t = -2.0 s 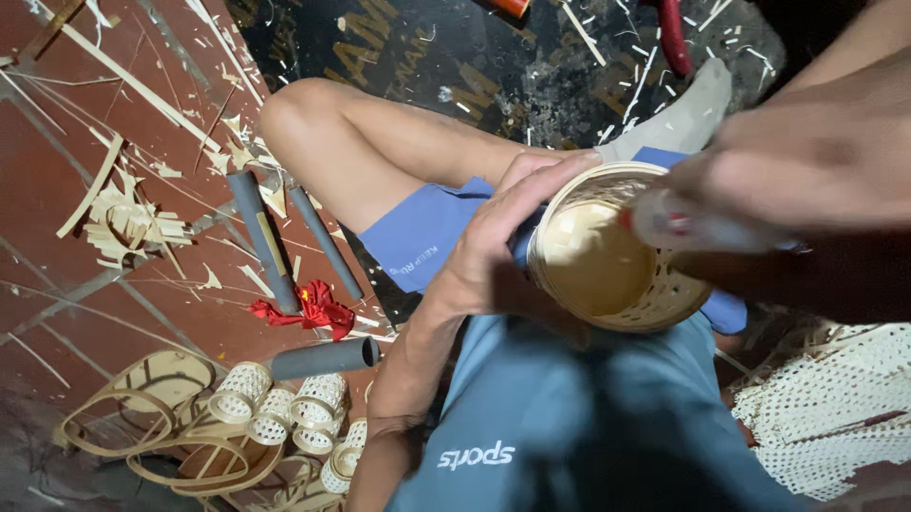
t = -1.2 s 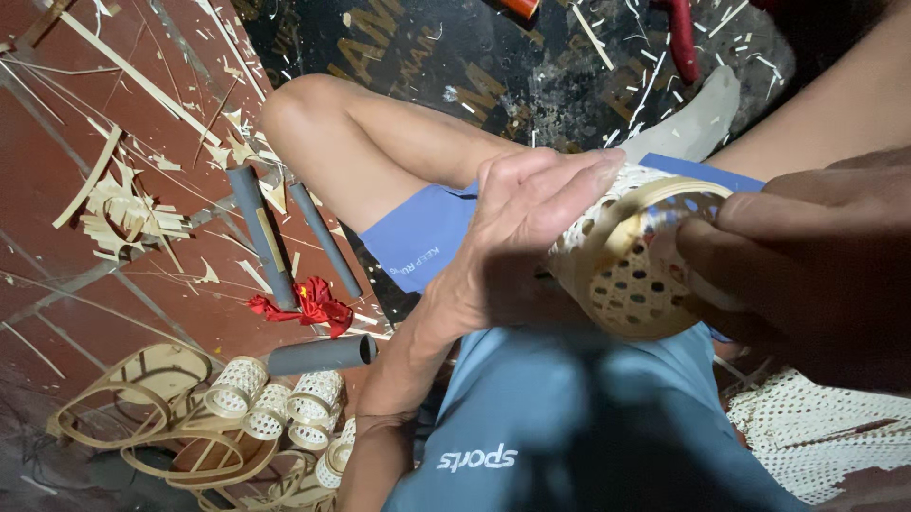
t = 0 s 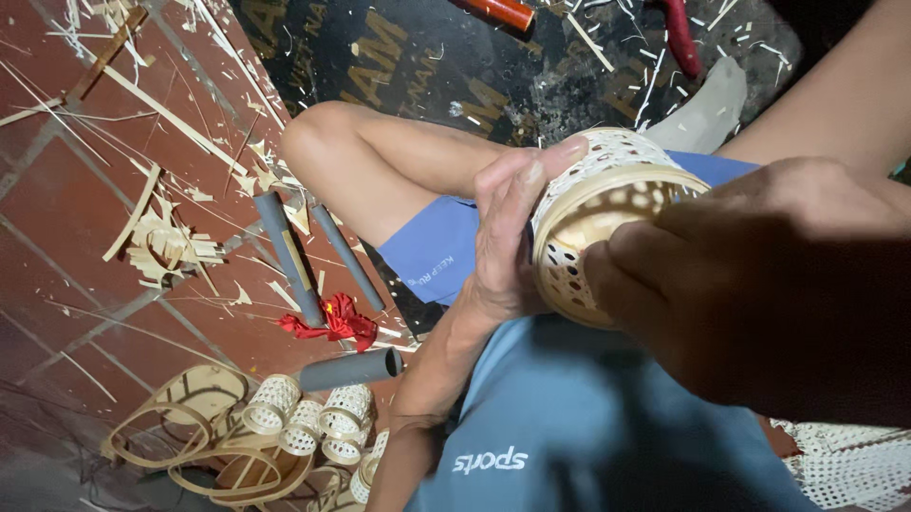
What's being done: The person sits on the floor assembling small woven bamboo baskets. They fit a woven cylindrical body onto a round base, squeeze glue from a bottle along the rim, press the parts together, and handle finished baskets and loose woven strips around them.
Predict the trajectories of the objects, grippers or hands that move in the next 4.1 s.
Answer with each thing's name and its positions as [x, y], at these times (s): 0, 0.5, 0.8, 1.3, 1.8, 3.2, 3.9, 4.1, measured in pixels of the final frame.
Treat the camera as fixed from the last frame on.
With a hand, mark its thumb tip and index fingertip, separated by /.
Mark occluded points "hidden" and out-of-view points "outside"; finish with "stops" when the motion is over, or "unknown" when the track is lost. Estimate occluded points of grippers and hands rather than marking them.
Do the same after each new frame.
woven bamboo basket: [619, 228] [611, 231] [575, 121] [554, 78] [573, 81] [525, 94] [515, 98] [515, 99]
glue bottle with red nozzle: [628, 246] [578, 225] [690, 162] [681, 145] [632, 183] [792, 102] [737, 119] [701, 166]
left hand: [619, 240]/[533, 162] [624, 233]/[533, 150] [588, 195]/[518, 100] [458, 112]/[550, 67] [466, 121]/[576, 82] [422, 161]/[521, 75] [425, 179]/[507, 82] [425, 178]/[508, 82]
right hand: [672, 311]/[624, 254] [674, 269]/[637, 203] [699, 210]/[694, 121] [686, 188]/[687, 86] [631, 219]/[604, 135] [761, 150]/[801, 48] [720, 156]/[731, 79] [698, 201]/[701, 131]

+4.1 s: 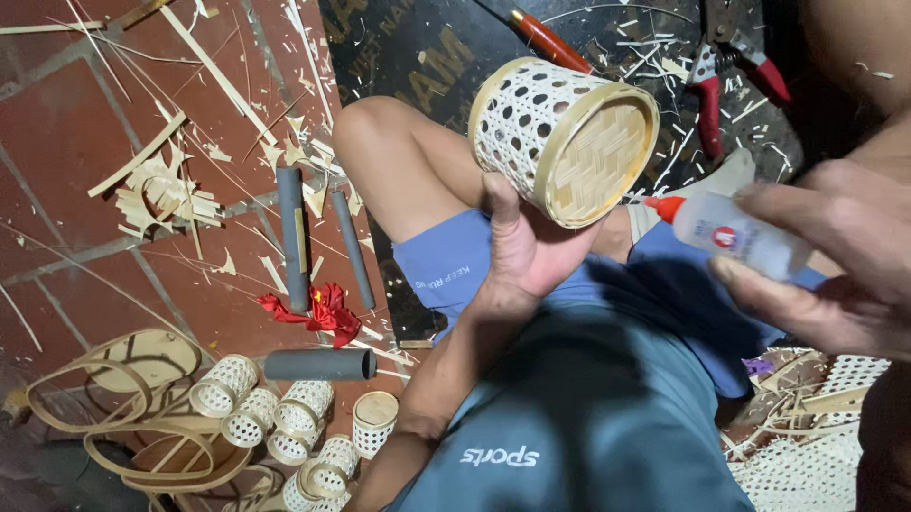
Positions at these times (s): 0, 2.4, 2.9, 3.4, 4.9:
woven bamboo basket: [564, 142] [611, 117] [611, 117] hidden [596, 120]
left hand: [492, 189]/[572, 125] [577, 147]/[572, 138] [593, 143]/[570, 109] [548, 127]/[532, 87] [611, 196]/[546, 107]

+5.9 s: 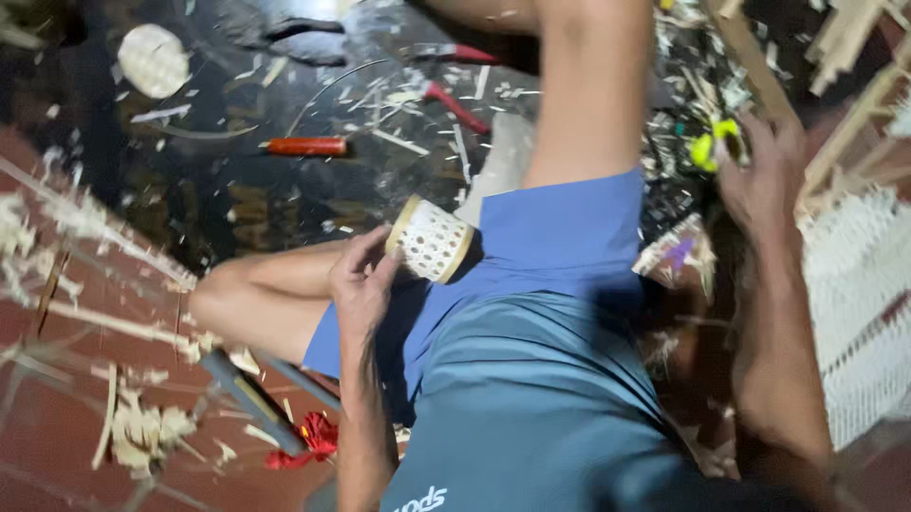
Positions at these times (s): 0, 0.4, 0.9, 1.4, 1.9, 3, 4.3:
woven bamboo basket: [430, 240] [427, 196] [409, 172] [405, 206] [399, 213] [407, 206] [374, 216]
yellow-green tape measure: [716, 145] [645, 176] [518, 233] [495, 238] [480, 245] [422, 186] [404, 220]
left hand: [402, 251]/[394, 229] [389, 232]/[384, 212] [363, 231]/[338, 204] [348, 252]/[327, 227] [347, 257]/[324, 233] [383, 237]/[381, 228] [342, 255]/[317, 231]

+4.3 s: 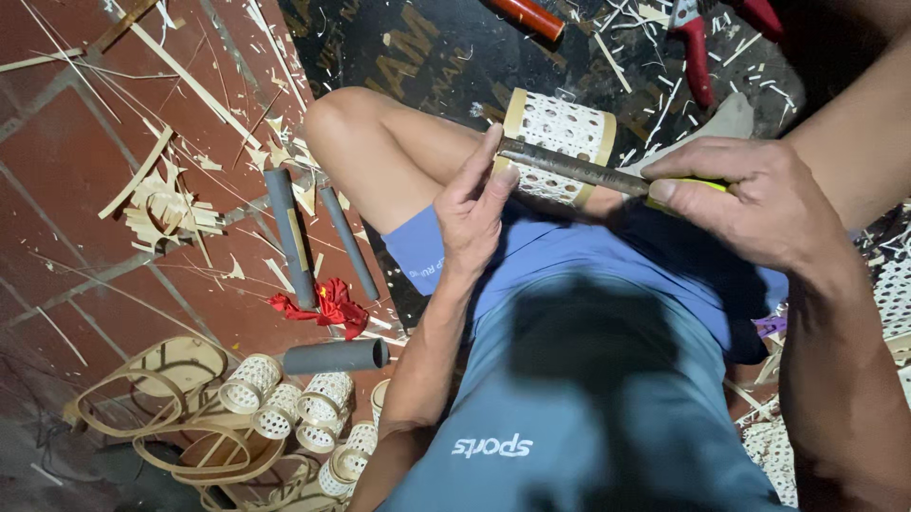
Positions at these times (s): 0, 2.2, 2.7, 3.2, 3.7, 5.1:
woven bamboo basket: [557, 148] [564, 85] [577, 103] [592, 107] [597, 108] [600, 120]
yellow-green tape measure: [690, 192] hidden outside stops
left hand: [510, 172]/[495, 130] [527, 76]/[514, 47] [560, 84]/[554, 55] [583, 83]/[579, 57] [584, 86]/[574, 85] [564, 128]/[562, 118]

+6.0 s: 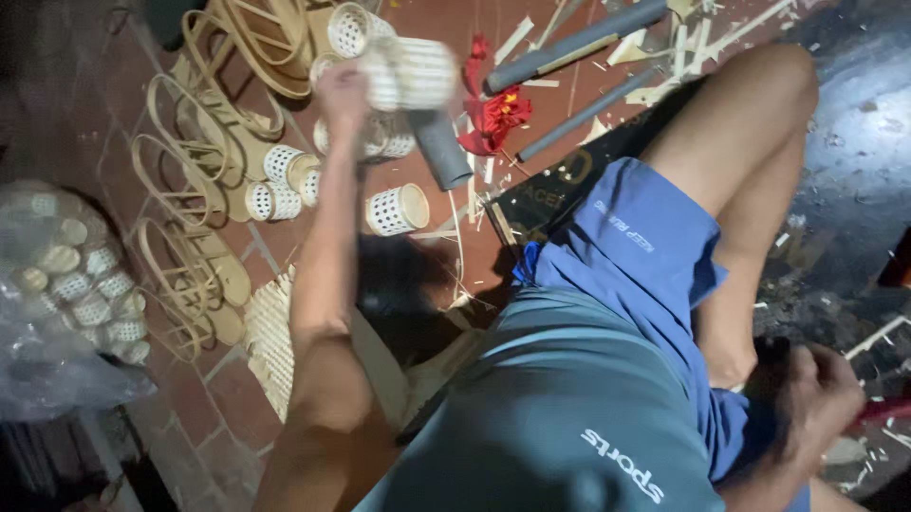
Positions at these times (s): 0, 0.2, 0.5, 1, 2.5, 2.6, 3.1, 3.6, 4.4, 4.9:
woven bamboo basket: [410, 74] [392, 47] [414, 38] stops
white woven cane strip: hidden hidden hidden hidden outside outside outside [907, 264] [870, 222] outside
left hand: [373, 74]/[377, 59] [360, 69]/[363, 62] [359, 25]/[363, 32] [782, 171]/[801, 167] [728, 241]/[740, 227] [729, 238]/[743, 225] [799, 281]/[822, 282] [807, 355]/[820, 354] [846, 304]/[865, 304] [894, 401]/outside
right hand: [799, 357]/[798, 348] [781, 354]/[787, 349] [789, 365]/[794, 360] outside outside outside outside outside outside outside

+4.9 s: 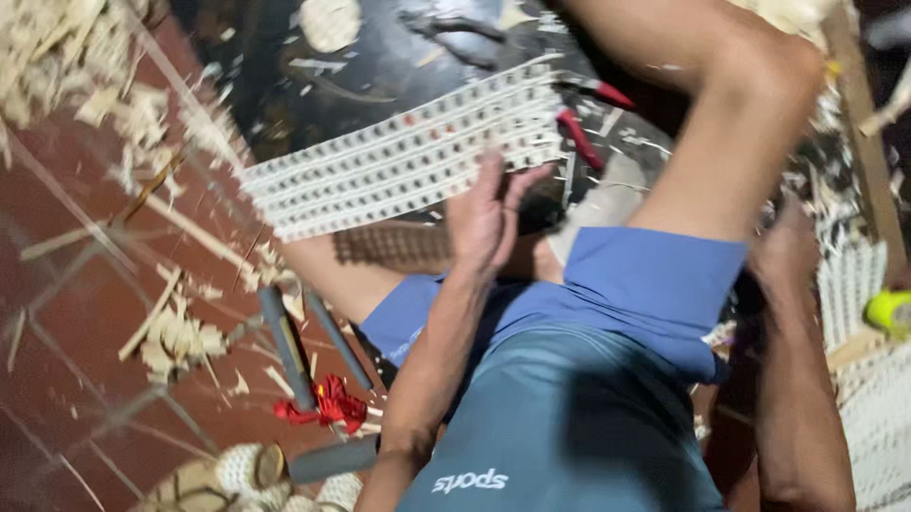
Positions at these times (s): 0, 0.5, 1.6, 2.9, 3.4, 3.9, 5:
white woven cane strip: [406, 154] [382, 140] [383, 207] [364, 164] [394, 181] [369, 211] [443, 279]
dark metal scissors: hidden [635, 211] [547, 169] [761, 300] hidden hidden hidden
left hand: [490, 157]/[492, 129] [464, 129]/[489, 123] [471, 182]/[474, 157] [489, 178]/[492, 154] [486, 197]/[477, 170] [464, 196]/[461, 177] [417, 200]/[453, 202]
right hand: [734, 214]/[785, 193] [598, 258]/[602, 216] [522, 229]/[517, 197] [752, 313]/[762, 298] [642, 206]/[645, 193] [497, 198]/[500, 197] [471, 342]/[468, 338]

